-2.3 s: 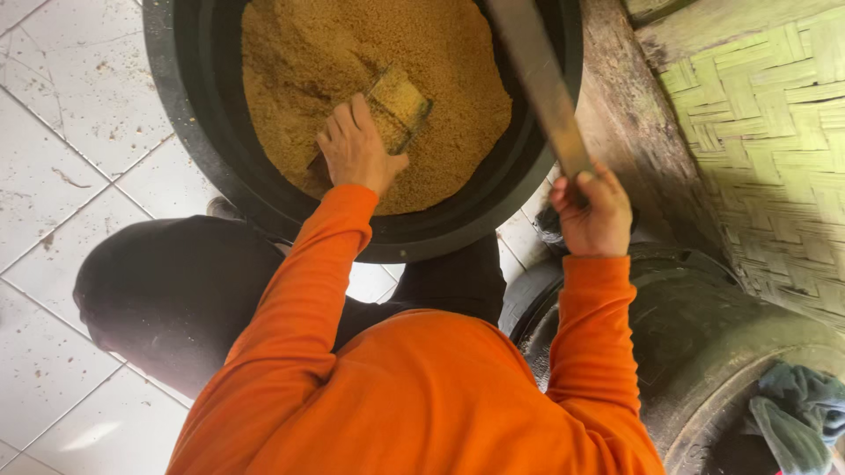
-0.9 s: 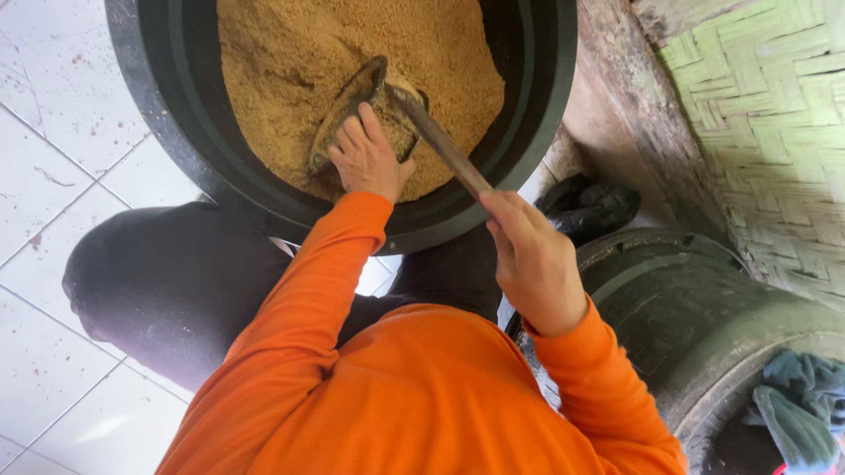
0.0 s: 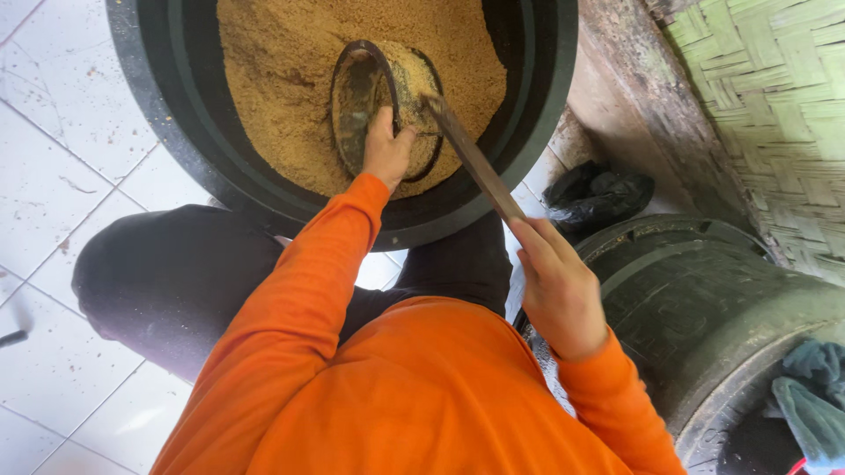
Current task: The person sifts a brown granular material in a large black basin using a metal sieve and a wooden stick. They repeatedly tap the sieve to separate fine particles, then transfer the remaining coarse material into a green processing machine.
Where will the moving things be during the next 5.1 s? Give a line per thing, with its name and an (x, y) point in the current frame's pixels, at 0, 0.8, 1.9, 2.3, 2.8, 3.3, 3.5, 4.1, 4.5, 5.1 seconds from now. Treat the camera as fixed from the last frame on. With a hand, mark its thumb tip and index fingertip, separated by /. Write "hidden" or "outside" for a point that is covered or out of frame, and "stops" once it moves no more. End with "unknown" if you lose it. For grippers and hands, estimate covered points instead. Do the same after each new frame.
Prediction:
round dark metal sieve: (385, 108) (383, 113) (381, 118) (379, 121) (387, 135) (375, 111) (378, 111) (384, 115) (384, 109) (388, 121)
flat brown wooden stick: (478, 165) (433, 115) (442, 114) (402, 99) (434, 146) (477, 155) (461, 160) (457, 122) (443, 110) (446, 146)
left hand: (411, 128)/(405, 114) (399, 149)/(393, 116) (401, 146)/(400, 117) (399, 150)/(390, 112) (389, 88)/(373, 87) (391, 134)/(390, 125) (392, 137)/(392, 128) (403, 146)/(399, 112) (408, 149)/(410, 114) (368, 97)/(370, 84)
right hand: (520, 242)/(515, 210) (494, 189)/(479, 158) (495, 169)/(490, 139) (467, 164)/(453, 133) (495, 218)/(483, 188) (515, 240)/(523, 209) (512, 239)/(518, 206) (503, 169)/(506, 142) (487, 159)/(492, 129) (489, 208)/(491, 170)

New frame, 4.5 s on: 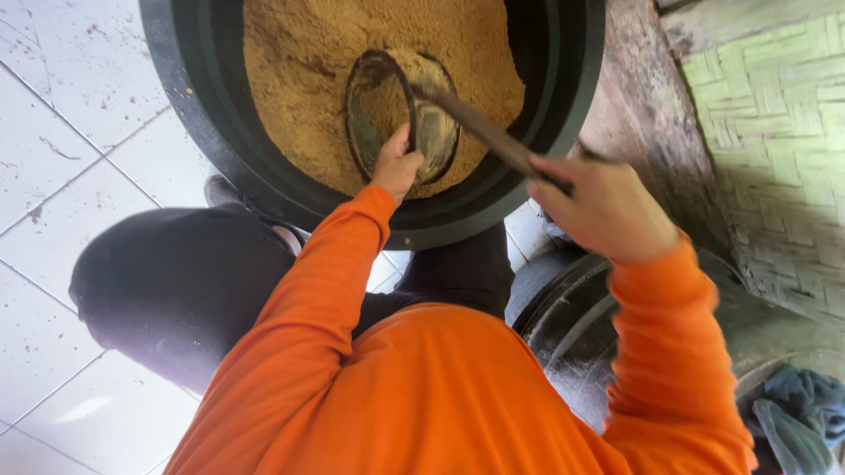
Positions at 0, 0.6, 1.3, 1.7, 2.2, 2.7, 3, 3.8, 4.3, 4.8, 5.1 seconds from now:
round dark metal sieve: (401, 115) (404, 127) (406, 91) (404, 85) (409, 91) (408, 94) (406, 93) (406, 91) (411, 90) (410, 103) (411, 110)
flat brown wooden stick: (486, 132) (479, 166) (483, 177) (470, 147) (480, 151) (471, 112) (488, 173) (494, 108) (500, 100) (485, 135) (511, 174)
left hand: (422, 157)/(427, 123) (389, 101)/(389, 87) (414, 103)/(412, 87) (416, 106)/(412, 86) (420, 118)/(410, 87) (423, 124)/(419, 94) (419, 116)/(415, 90) (423, 122)/(416, 93) (427, 120)/(417, 91) (412, 104)/(409, 95) (410, 78)/(414, 71)
right hand: (527, 187)/(531, 156) (517, 233)/(522, 195) (517, 259)/(526, 228) (497, 230)/(509, 196) (517, 225)/(522, 188) (510, 184)/(519, 150) (528, 257)/(537, 225) (536, 174)/(545, 147) (535, 154)/(542, 123) (523, 201)/(528, 163) (558, 246)/(564, 213)

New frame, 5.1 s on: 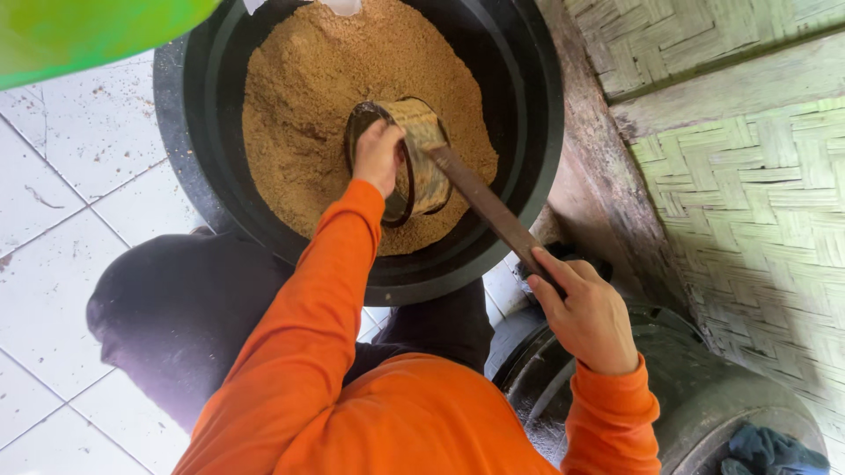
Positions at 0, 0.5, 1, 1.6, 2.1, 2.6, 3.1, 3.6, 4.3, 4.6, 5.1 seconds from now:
flat brown wooden stick: (495, 215) (476, 215) (479, 200) (468, 179) (444, 134) (427, 112) (495, 245) (478, 248) (481, 209) (493, 207) (473, 184)
left hand: (402, 128)/(405, 123) (415, 161)/(404, 135) (417, 167)/(399, 135) (411, 164)/(391, 145) (407, 171)/(385, 149) (407, 176)/(408, 157) (410, 169)/(390, 151) (409, 171)/(406, 149) (408, 172)/(385, 146) (405, 163)/(383, 146) (411, 162)/(390, 143)
right hand: (537, 280)/(542, 250) (509, 278)/(514, 247) (530, 265)/(532, 238) (504, 226)/(508, 197) (478, 173)/(481, 145) (478, 136)/(480, 126) (530, 308)/(537, 281) (507, 318)/(517, 296) (509, 268)/(519, 244) (527, 260)/(533, 234) (513, 248)/(520, 222)

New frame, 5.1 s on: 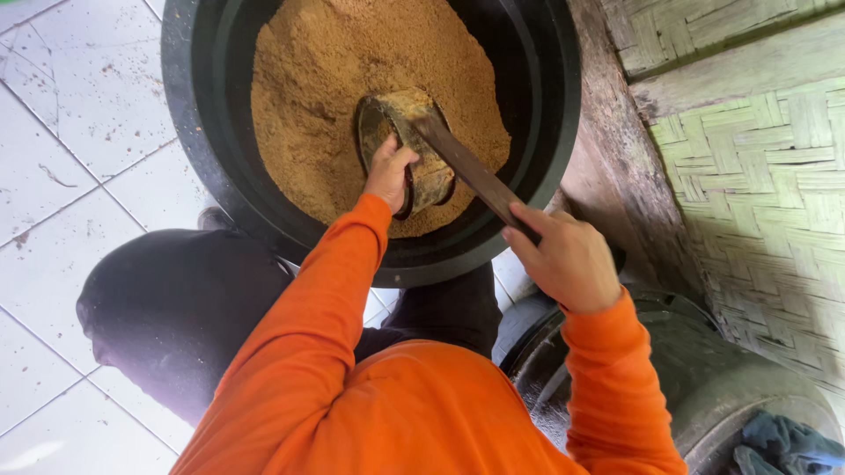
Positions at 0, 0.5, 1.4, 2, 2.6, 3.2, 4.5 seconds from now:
round dark metal sieve: (407, 149) (407, 152) (410, 125) (411, 131) (412, 127) (412, 130) (422, 137)
flat brown wooden stick: (475, 175) (485, 195) (481, 186) (489, 218) (470, 183) (464, 195) (494, 199)
left hand: (417, 154)/(396, 135) (405, 140)/(387, 130) (412, 150)/(403, 122) (418, 163)/(398, 127) (420, 161)/(405, 127) (422, 162)/(416, 129) (435, 164)/(419, 136)
right hand: (515, 241)/(523, 215) (522, 248)/(530, 220) (504, 246)/(517, 222) (517, 273)/(527, 244) (492, 263)/(503, 235) (489, 259)/(500, 230) (518, 255)/(527, 226)

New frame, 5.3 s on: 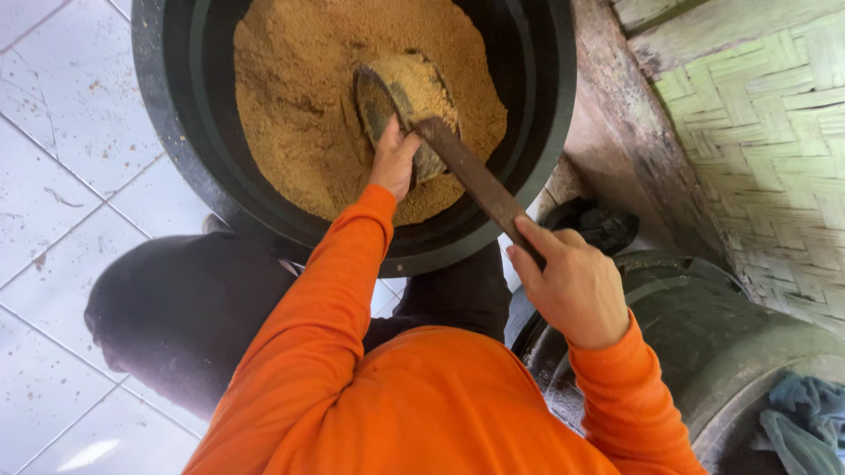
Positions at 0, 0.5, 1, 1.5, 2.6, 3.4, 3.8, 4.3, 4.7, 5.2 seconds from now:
round dark metal sieve: (407, 115) (407, 112) (409, 100) (415, 92) (392, 107) (392, 107) (392, 107) (392, 107) (392, 107) (405, 90)
flat brown wooden stick: (481, 185) (472, 135) (495, 184) (519, 159) (476, 134) (489, 120) (470, 124) (450, 117) (453, 126) (483, 142)
left hand: (419, 131)/(396, 111) (426, 126)/(400, 112) (431, 125)/(426, 101) (450, 136)/(438, 115) (418, 130)/(391, 86) outside outside outside outside (419, 74)/(414, 75)
right hand: (509, 244)/(517, 213) (508, 215)/(518, 187) (526, 253)/(534, 226) (540, 243)/(550, 219) (505, 198)/(517, 174) (514, 176)/(527, 151) (491, 180)/(506, 156) (469, 187)/(485, 160) (474, 193)/(486, 165) (513, 212)/(522, 183)

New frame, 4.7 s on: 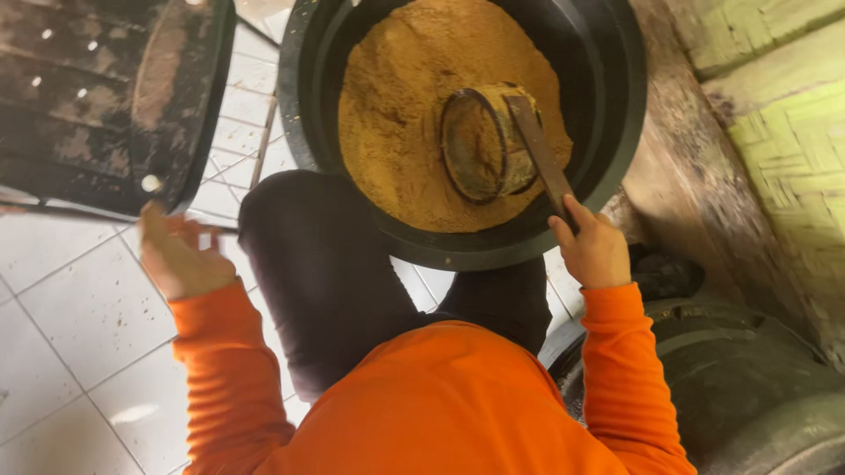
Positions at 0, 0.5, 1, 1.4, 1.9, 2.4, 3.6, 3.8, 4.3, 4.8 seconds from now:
round dark metal sieve: (488, 142) (494, 133) (480, 126) (480, 126) (480, 128) (481, 122) (488, 131) (479, 133) (480, 122) (476, 120)
flat brown wooden stick: (541, 158) (569, 172) (567, 180) (551, 178) (542, 162) (557, 147) (557, 178) (548, 179) (545, 177) (539, 178)
black metal-legged chair: (106, 99) (205, 84) stops
left hand: (145, 207)/(164, 212) (510, 121)/(503, 122) (486, 161)/(470, 141) (486, 156)/(485, 130) (490, 162)/(487, 137) (489, 154)/(480, 127) (492, 141)/(484, 118) (488, 140)/(481, 118) (495, 125)/(488, 116) (492, 124)/(480, 114)
right hand: (554, 219)/(568, 196) (592, 238)/(603, 213) (590, 234)/(598, 207) (573, 242)/(584, 213) (571, 226)/(579, 198) (583, 224)/(595, 198) (566, 244)/(580, 221) (569, 246)/(582, 221) (573, 246)/(582, 225) (563, 242)/(577, 221)

